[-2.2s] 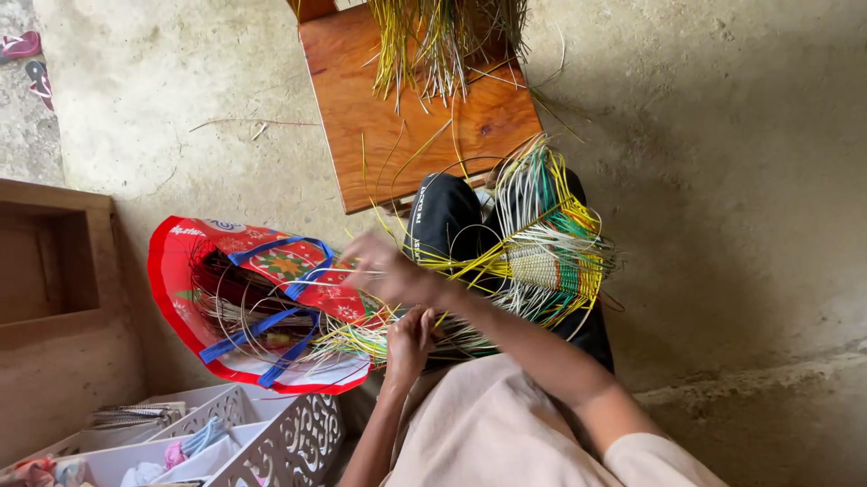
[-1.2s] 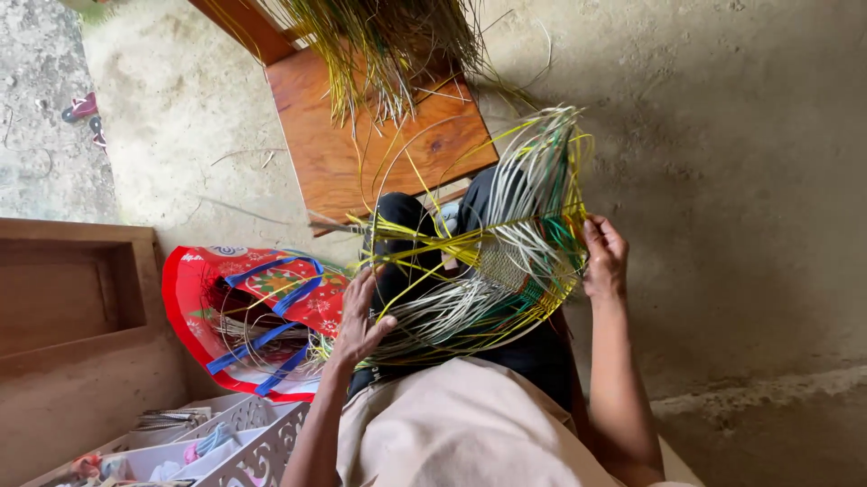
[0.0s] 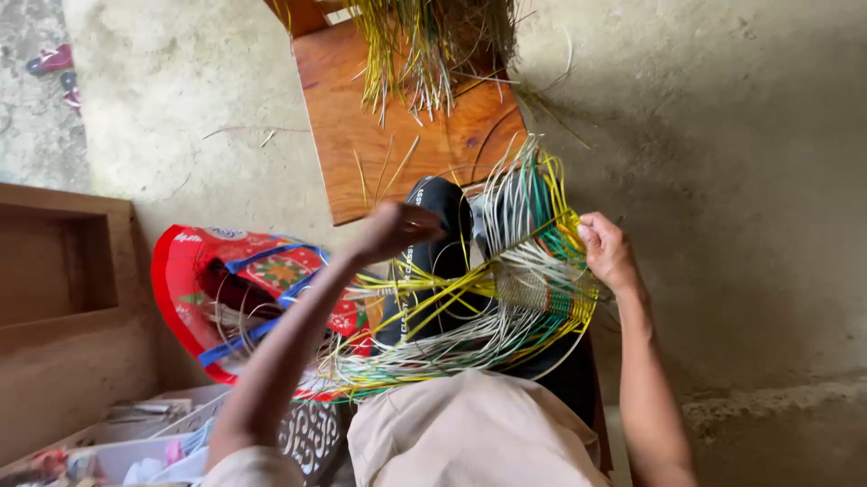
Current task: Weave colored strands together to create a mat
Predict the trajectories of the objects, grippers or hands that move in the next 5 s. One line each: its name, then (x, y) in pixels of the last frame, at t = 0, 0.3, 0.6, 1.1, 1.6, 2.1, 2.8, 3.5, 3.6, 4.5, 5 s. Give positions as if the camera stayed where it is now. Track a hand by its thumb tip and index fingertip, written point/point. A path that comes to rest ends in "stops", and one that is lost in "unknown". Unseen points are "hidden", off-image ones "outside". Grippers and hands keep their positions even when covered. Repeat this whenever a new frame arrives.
left hand: (434, 239)/(438, 223) (491, 265)/(495, 258) (497, 274)/(500, 266) (493, 276)/(494, 266) (488, 263)/(489, 256) (489, 258)/(489, 251) (496, 266)/(498, 258) (499, 271)/(498, 266) (499, 269)/(498, 266) stops
right hand: (582, 227)/(578, 222) (582, 233)/(579, 229) (533, 179)/(540, 197) (412, 162)/(414, 151) (306, 121)/(337, 33) (546, 237)/(554, 219) (623, 275)/(620, 262) (479, 247)/(483, 246) (476, 252)/(483, 252) (500, 246)/(494, 245) (481, 269)/(485, 268)

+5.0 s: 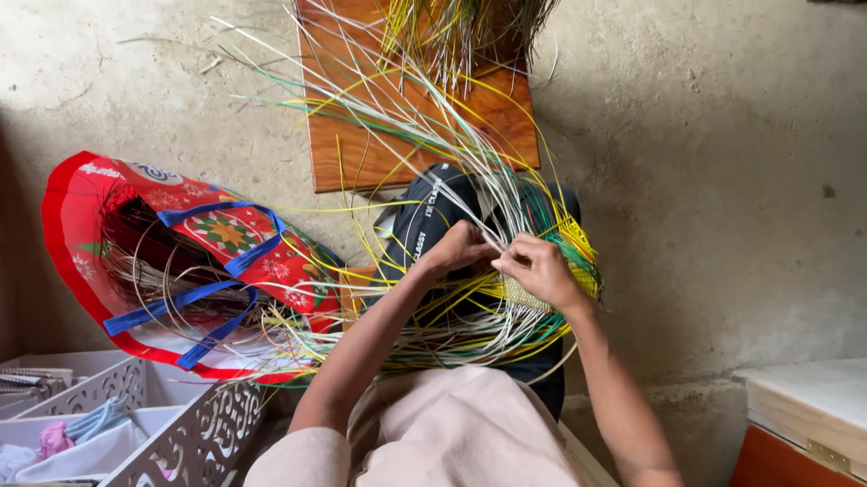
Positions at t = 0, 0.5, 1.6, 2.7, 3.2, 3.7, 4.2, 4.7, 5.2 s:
partly woven mat of yellow, green and white strands: (526, 289) (526, 287) (529, 287) (532, 288) (526, 285) (527, 276) (529, 271) (525, 270) (522, 274)
left hand: (498, 256)/(492, 256) (499, 260)/(497, 260) (512, 257)/(499, 252) (516, 255)/(510, 243) (505, 246)/(491, 231) (504, 246)/(501, 243) (511, 239)/(505, 234) (505, 235)/(502, 236) (499, 240)/(497, 233)
right hand: (499, 263)/(501, 263) (511, 241)/(501, 240) (511, 260)/(516, 257) (516, 262)/(520, 263) (527, 254)/(527, 252) (509, 227)/(516, 244) (511, 223)/(521, 209) (505, 223)/(511, 228) (505, 236)/(516, 233)

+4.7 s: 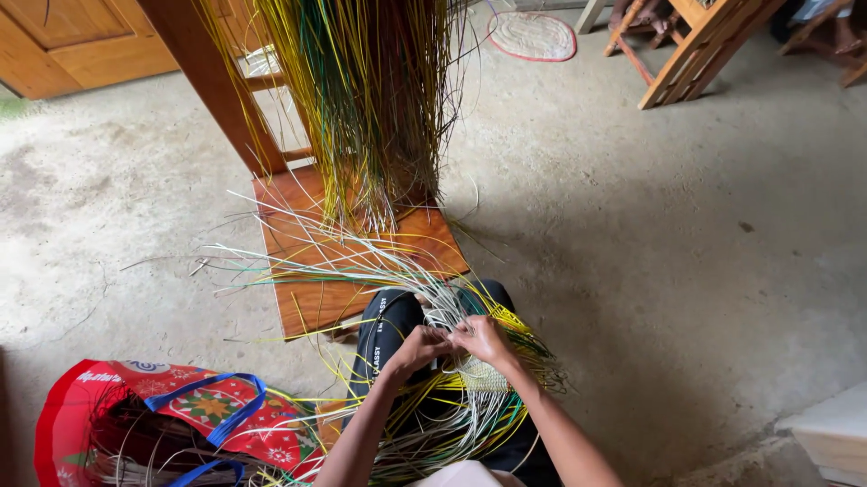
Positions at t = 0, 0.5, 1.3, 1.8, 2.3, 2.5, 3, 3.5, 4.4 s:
right hand: (452, 336)/(459, 340) (450, 347)/(459, 342) (473, 349)/(471, 349) (477, 362)/(489, 365) (483, 354)/(485, 360) (466, 336)/(477, 351) (460, 335)/(463, 320) (455, 356)/(461, 353) (456, 332)/(456, 342)

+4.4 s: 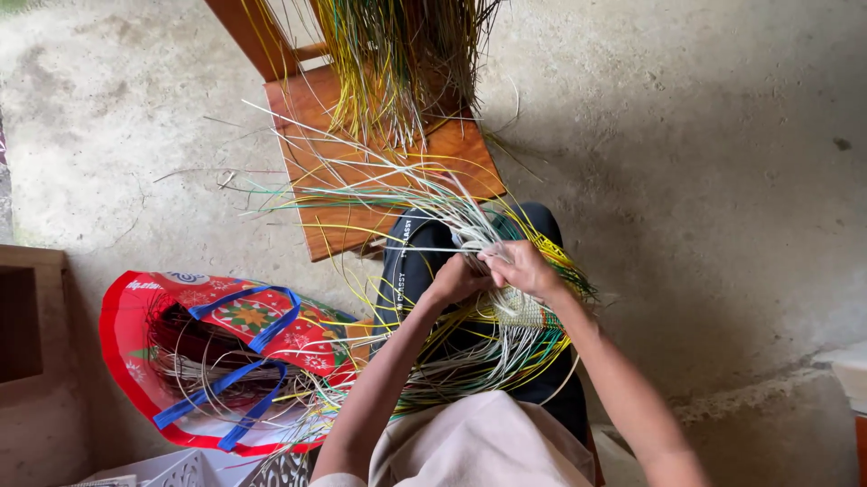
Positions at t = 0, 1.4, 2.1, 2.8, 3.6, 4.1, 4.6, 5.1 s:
left hand: (494, 284)/(489, 279) (497, 283)/(490, 278) (501, 279)/(495, 273) (493, 267)/(487, 270) (501, 275)/(494, 273) (497, 277)/(492, 269) (503, 270)/(494, 267) (504, 280)/(494, 276)
right hand: (489, 263)/(489, 273) (474, 268)/(478, 266) (504, 280)/(523, 284) (486, 276)/(505, 279) (505, 268)/(516, 277) (475, 265)/(473, 244) (494, 279)/(505, 274) (491, 242)/(493, 245)

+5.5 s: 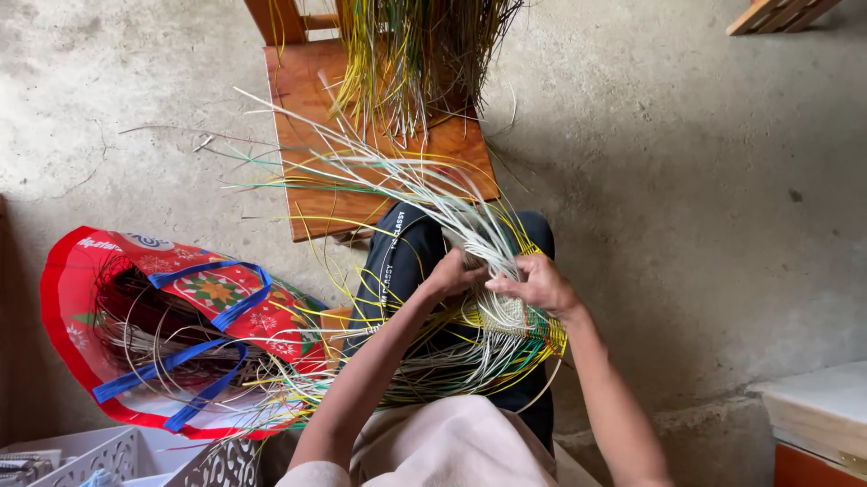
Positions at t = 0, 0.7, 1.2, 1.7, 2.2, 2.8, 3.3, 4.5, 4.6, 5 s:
right hand: (491, 285)/(505, 292) (475, 261)/(482, 258) (497, 271)/(505, 269) (504, 272)/(510, 277) (480, 255)/(489, 241) (503, 280)/(520, 285) (507, 241)/(512, 243) (505, 275)/(520, 282) (509, 277)/(523, 286) (491, 260)/(498, 256)

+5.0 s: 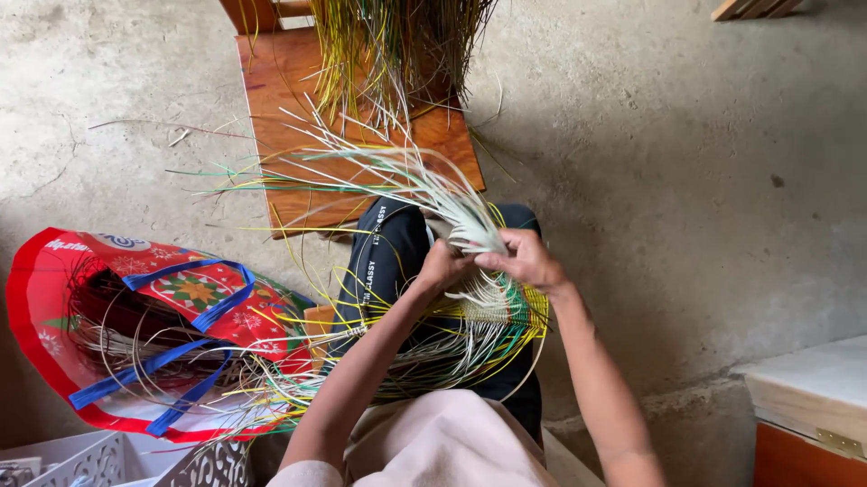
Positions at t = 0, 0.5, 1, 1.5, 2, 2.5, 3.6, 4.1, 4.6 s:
right hand: (476, 261)/(483, 256) (483, 279)/(488, 272) (484, 253)/(493, 272) (480, 248)/(484, 247) (495, 278)/(514, 285) (481, 248)/(487, 247) (474, 250)/(485, 256) (468, 269)/(486, 271) (493, 260)/(510, 271)

